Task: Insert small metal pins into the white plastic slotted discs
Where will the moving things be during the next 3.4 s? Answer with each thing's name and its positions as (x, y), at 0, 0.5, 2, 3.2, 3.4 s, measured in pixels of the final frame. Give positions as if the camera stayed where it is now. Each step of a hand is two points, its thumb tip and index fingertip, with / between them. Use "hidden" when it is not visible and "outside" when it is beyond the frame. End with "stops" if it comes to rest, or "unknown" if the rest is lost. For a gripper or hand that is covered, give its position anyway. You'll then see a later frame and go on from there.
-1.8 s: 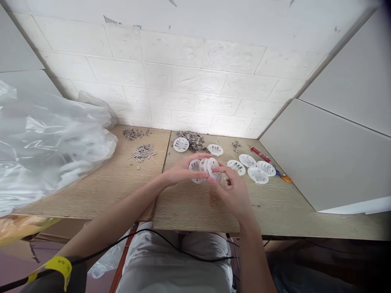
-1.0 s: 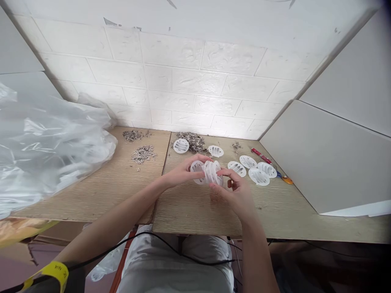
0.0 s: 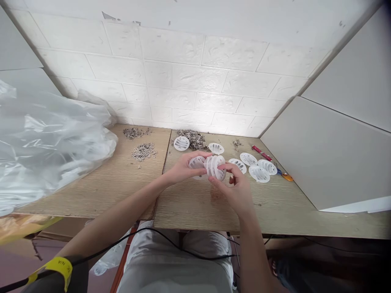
left hand: (209, 172)/(213, 156) (210, 171)/(214, 156) (199, 148)/(209, 151) (195, 145)/(212, 152) (196, 146)/(211, 152)
right hand: (211, 176)/(217, 170) (207, 175)/(216, 170) (201, 176)/(209, 169) (199, 177)/(208, 167) (207, 180)/(217, 171)

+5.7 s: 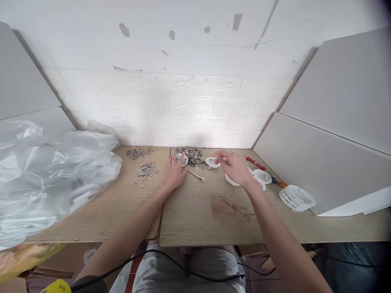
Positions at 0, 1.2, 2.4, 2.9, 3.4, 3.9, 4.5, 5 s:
white slotted plastic disc: (182, 160) (187, 166) (195, 169) (195, 169) (193, 172) (196, 166) (291, 170) (310, 195)
left hand: (188, 168)/(185, 153) (187, 171)/(184, 155) (196, 173)/(193, 165) (197, 173)/(193, 165) (192, 176)/(188, 165) (195, 170)/(191, 164) (200, 173)/(198, 167) (199, 174)/(198, 169)
right hand: (216, 162)/(212, 163) (215, 167)/(214, 166) (201, 168)/(202, 171) (200, 168)/(201, 171) (198, 170)/(199, 172) (196, 175)/(196, 171) (291, 179)/(294, 172) (320, 201)/(315, 193)

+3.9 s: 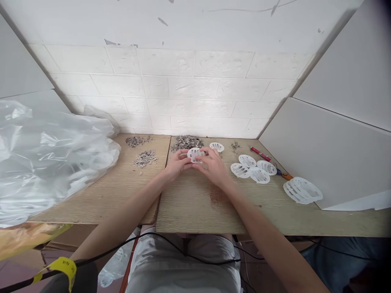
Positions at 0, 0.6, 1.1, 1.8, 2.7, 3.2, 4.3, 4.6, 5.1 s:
white slotted plastic disc: (195, 155) (300, 160) (318, 187) (306, 182) stops
white slotted plastic disc: (240, 170) (240, 170) (240, 170) (240, 170) (240, 170) (240, 170) (240, 170) (185, 195) (190, 183)
left hand: (194, 158)/(191, 153) (199, 161)/(197, 156) (198, 163)/(198, 158) (198, 164)/(198, 159) (197, 164)/(198, 160) (198, 164)/(200, 162) (201, 167)/(198, 170) (196, 190)/(191, 184) (200, 174)/(199, 172)
right hand: (195, 164)/(195, 160) (299, 170)/(303, 163) (327, 194)/(323, 186) (309, 189)/(306, 176) (298, 178)/(299, 172) (220, 157)/(217, 157) (217, 158)/(216, 161) (209, 163)/(208, 166) (209, 161)/(210, 166)

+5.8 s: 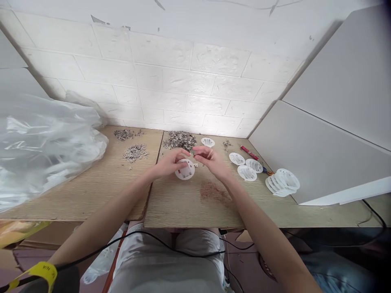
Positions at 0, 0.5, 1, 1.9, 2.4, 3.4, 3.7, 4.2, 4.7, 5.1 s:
white slotted plastic disc: (185, 169) (184, 164) (185, 167) (186, 168) (185, 170) (184, 154) stops
left hand: (191, 165)/(189, 159) (189, 155)/(189, 160) (191, 159)/(193, 161) (190, 159)/(191, 161) (190, 162)/(189, 163) (184, 147)/(188, 148) stops
right hand: (194, 157)/(192, 153) (188, 157)/(185, 157) (187, 160)/(186, 160) (187, 159)/(190, 159) (187, 161)/(190, 158) (193, 152)/(191, 156) (193, 156)/(192, 165) (192, 161)/(188, 163) stops

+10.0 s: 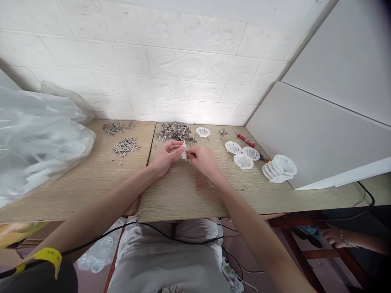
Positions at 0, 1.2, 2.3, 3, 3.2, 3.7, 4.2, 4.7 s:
white slotted plastic disc: (184, 151) (184, 149) (183, 151) (179, 175) (179, 173) (179, 179) (181, 163) (182, 165)
thin metal pin: (188, 152) hidden hidden hidden hidden hidden (210, 132) (213, 132)
left hand: (184, 147)/(183, 145) (184, 147)/(183, 144) (183, 153)/(181, 152) (181, 169)/(177, 171) (181, 169)/(175, 171) (183, 169)/(175, 171) (188, 157)/(185, 161) (187, 158)/(185, 164)

